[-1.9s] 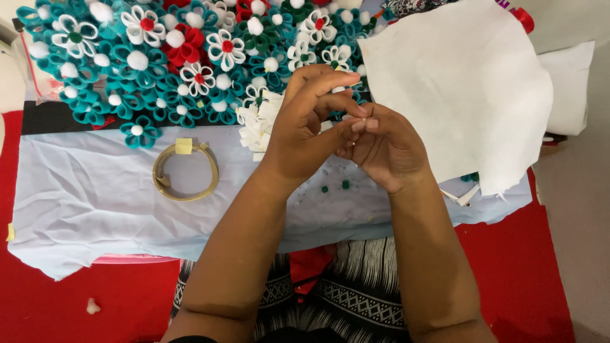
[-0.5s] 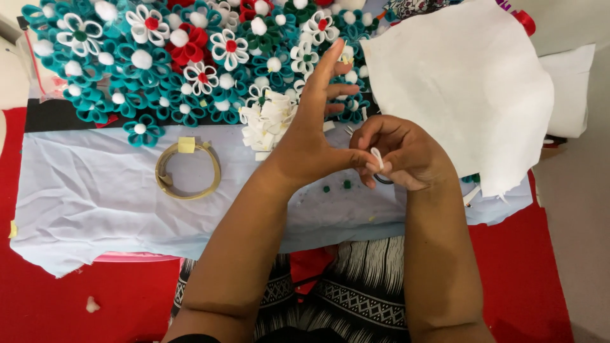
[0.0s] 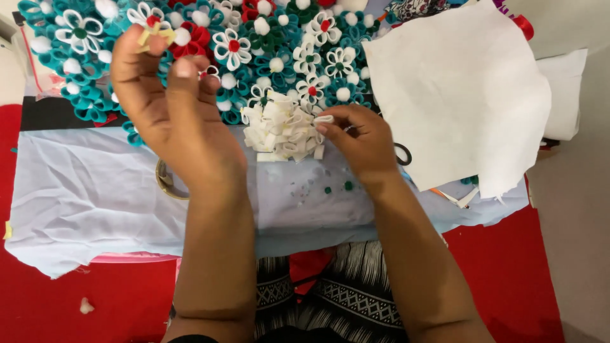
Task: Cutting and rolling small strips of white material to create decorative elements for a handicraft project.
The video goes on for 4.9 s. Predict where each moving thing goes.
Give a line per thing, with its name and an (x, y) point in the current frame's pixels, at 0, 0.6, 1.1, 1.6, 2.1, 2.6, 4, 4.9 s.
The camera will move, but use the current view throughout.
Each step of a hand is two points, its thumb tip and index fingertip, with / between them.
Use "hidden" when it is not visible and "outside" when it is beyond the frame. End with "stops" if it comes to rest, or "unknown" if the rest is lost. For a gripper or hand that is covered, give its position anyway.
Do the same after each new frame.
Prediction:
small white felt loop: (324, 120) (295, 101) hidden hidden hidden hidden hidden hidden
white felt strip: (352, 128) (352, 128) (352, 128) (352, 128) (359, 148) (375, 124) (317, 79) (309, 83)
black-handled scissors: (396, 154) (396, 154) (396, 154) (396, 154) (396, 154) (396, 154) (387, 140) (330, 131)
bunch of small yellow tape pieces: (155, 34) (208, 31) (219, 32) (239, 47) (346, 84) (367, 95) (285, 57) (286, 65)
left hand: (184, 67)/(138, 32) (241, 63)/(213, 31) (247, 60)/(225, 34) (254, 66)/(241, 40) (342, 102)/(341, 74) (364, 133)/(373, 86) (307, 81)/(281, 48) (308, 86)/(285, 57)
right hand: (320, 129)/(321, 117) (303, 109)/(295, 100) (304, 109)/(294, 102) (357, 108)/(355, 95) (362, 147)/(356, 135) (380, 125)/(381, 116) (391, 155)/(389, 123) (323, 147)/(324, 123)

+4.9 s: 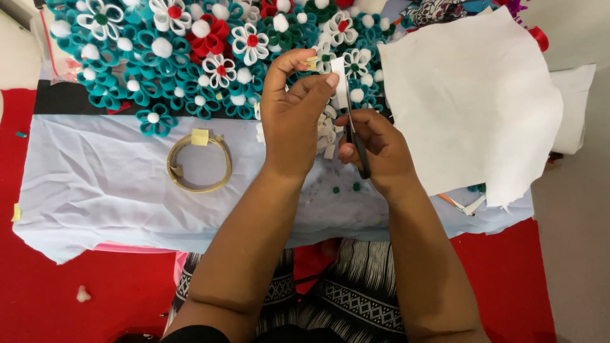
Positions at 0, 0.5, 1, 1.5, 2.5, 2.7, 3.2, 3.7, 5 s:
white felt strip: (339, 82) (335, 80) (334, 79) (332, 77) (334, 78) (338, 81) (329, 75) (326, 72) (344, 77)
bunch of small yellow tape pieces: (312, 63) (309, 63) (306, 62) (304, 61) (306, 62) (312, 63) (299, 61) (297, 59) (316, 62)
left hand: (332, 86)/(311, 55) (329, 83)/(309, 54) (325, 82)/(307, 55) (323, 80)/(306, 54) (324, 82)/(305, 53) (329, 84)/(311, 56) (320, 78)/(302, 53) (319, 77)/(299, 52) (331, 82)/(316, 55)

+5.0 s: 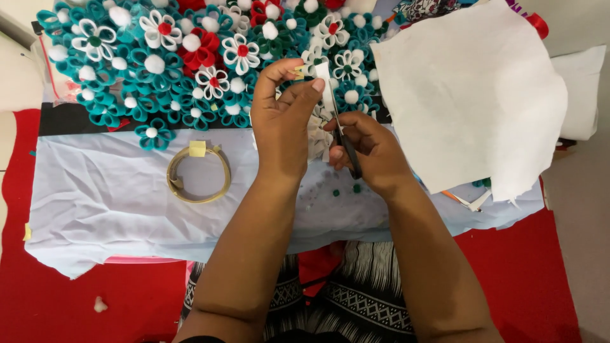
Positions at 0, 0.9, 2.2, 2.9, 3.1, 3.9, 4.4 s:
white felt strip: (325, 86) (326, 87) (338, 98) (337, 99) (343, 102) (358, 109) (371, 117)
black-handled scissors: (342, 134) (341, 135) (346, 129) (419, 131) (424, 126) (431, 109) (431, 109)
bunch of small yellow tape pieces: (300, 71) (298, 72) (313, 75) (315, 71) (321, 73) (341, 80) (354, 89)
left hand: (317, 90)/(300, 64) (317, 89)/(298, 66) (331, 101)/(312, 66) (332, 99)/(315, 63) (339, 104)/(323, 64) (352, 109)/(341, 71) (366, 122)/(357, 80)
right hand: (332, 151)/(330, 127) (329, 150)/(331, 117) (338, 140)/(345, 90) (408, 149)/(421, 116) (432, 145)/(442, 125) (377, 127)/(392, 110) (369, 123)/(372, 118)

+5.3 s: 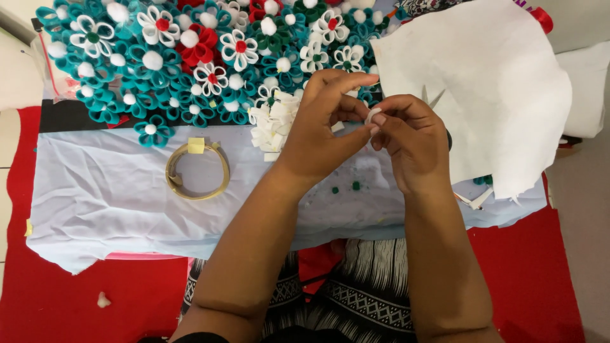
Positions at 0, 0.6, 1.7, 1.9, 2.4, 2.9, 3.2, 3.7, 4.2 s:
white felt strip: (373, 116) (381, 128) (374, 125) (373, 125) (376, 113) (363, 110) (357, 109) (360, 112) (363, 114)
bunch of small yellow tape pieces: (365, 88) (376, 88) hidden hidden (357, 69) (348, 70) (335, 76) (337, 78) (342, 76)
single small yellow tape piece: hidden (382, 94) (385, 101) (380, 100) (409, 90) (397, 86) (374, 116) stops
left hand: (375, 131)/(374, 81) (374, 141)/(370, 60) (367, 135)/(365, 59) (372, 132)/(373, 68) (371, 121)/(357, 60) (364, 115)/(350, 55) (359, 113)/(338, 49) (365, 117)/(342, 52) (365, 117)/(349, 53)
right hand: (382, 116)/(381, 109) (386, 108)/(384, 99) (383, 132)/(396, 103) (372, 127)/(388, 102) (384, 120)/(418, 94) (378, 115)/(404, 92) (380, 126)/(383, 117) (380, 120)/(378, 117) (380, 117)/(378, 114)

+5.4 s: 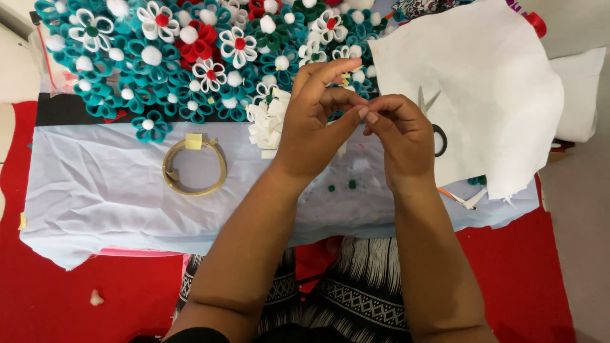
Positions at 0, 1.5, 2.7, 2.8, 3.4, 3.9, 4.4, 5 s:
white felt strip: (364, 111) (384, 111) (377, 108) (378, 108) (373, 110) (371, 108) (371, 110) (376, 116)
bunch of small yellow tape pieces: (349, 75) (362, 69) (356, 79) (358, 80) (356, 79) (348, 75) (348, 75) (353, 78)
single small yellow tape piece: hidden (398, 98) (380, 99) (381, 100) (377, 101) (376, 102) (378, 106) (383, 116)
left hand: (368, 114)/(358, 62) (383, 123)/(360, 62) (376, 126)/(362, 64) (375, 124)/(366, 68) (368, 120)/(361, 66) (363, 117)/(349, 59) (364, 115)/(350, 60) (363, 121)/(353, 65)
right hand: (371, 117)/(371, 111) (391, 111)/(392, 110) (390, 111)/(386, 104) (389, 111)/(384, 106) (384, 111)/(378, 110) (371, 117)/(378, 115) (375, 121)/(377, 103) (371, 125)/(372, 110)

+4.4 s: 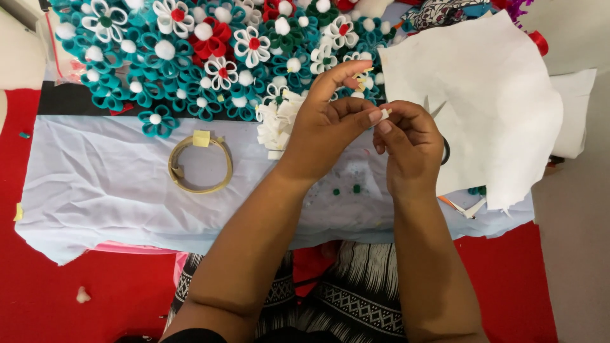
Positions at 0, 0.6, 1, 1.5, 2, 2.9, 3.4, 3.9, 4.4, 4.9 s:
white felt strip: (383, 114) (388, 121) (379, 114) (374, 112) (366, 114) (366, 114) (363, 111) (361, 110) (366, 109) (371, 113)
bunch of small yellow tape pieces: (364, 79) (369, 82) (358, 73) (353, 72) (351, 71) (349, 71) (342, 70) (349, 72) (351, 57) (354, 56)
left hand: (377, 119)/(367, 65) (376, 124)/(369, 69) (373, 119)/(359, 64) (370, 116)/(359, 63) (363, 117)/(356, 61) (360, 116)/(349, 59) (359, 115)/(344, 61) (351, 115)/(359, 62) (358, 111)/(369, 64) (364, 114)/(373, 68)
right hand: (385, 125)/(388, 108) (381, 130)/(383, 115) (384, 128)/(389, 114) (380, 121)/(386, 111) (367, 122)/(374, 118) (366, 119)/(373, 115) (363, 114)/(367, 111) (369, 116)/(367, 110) (364, 129)/(363, 123) (381, 113)/(378, 111)

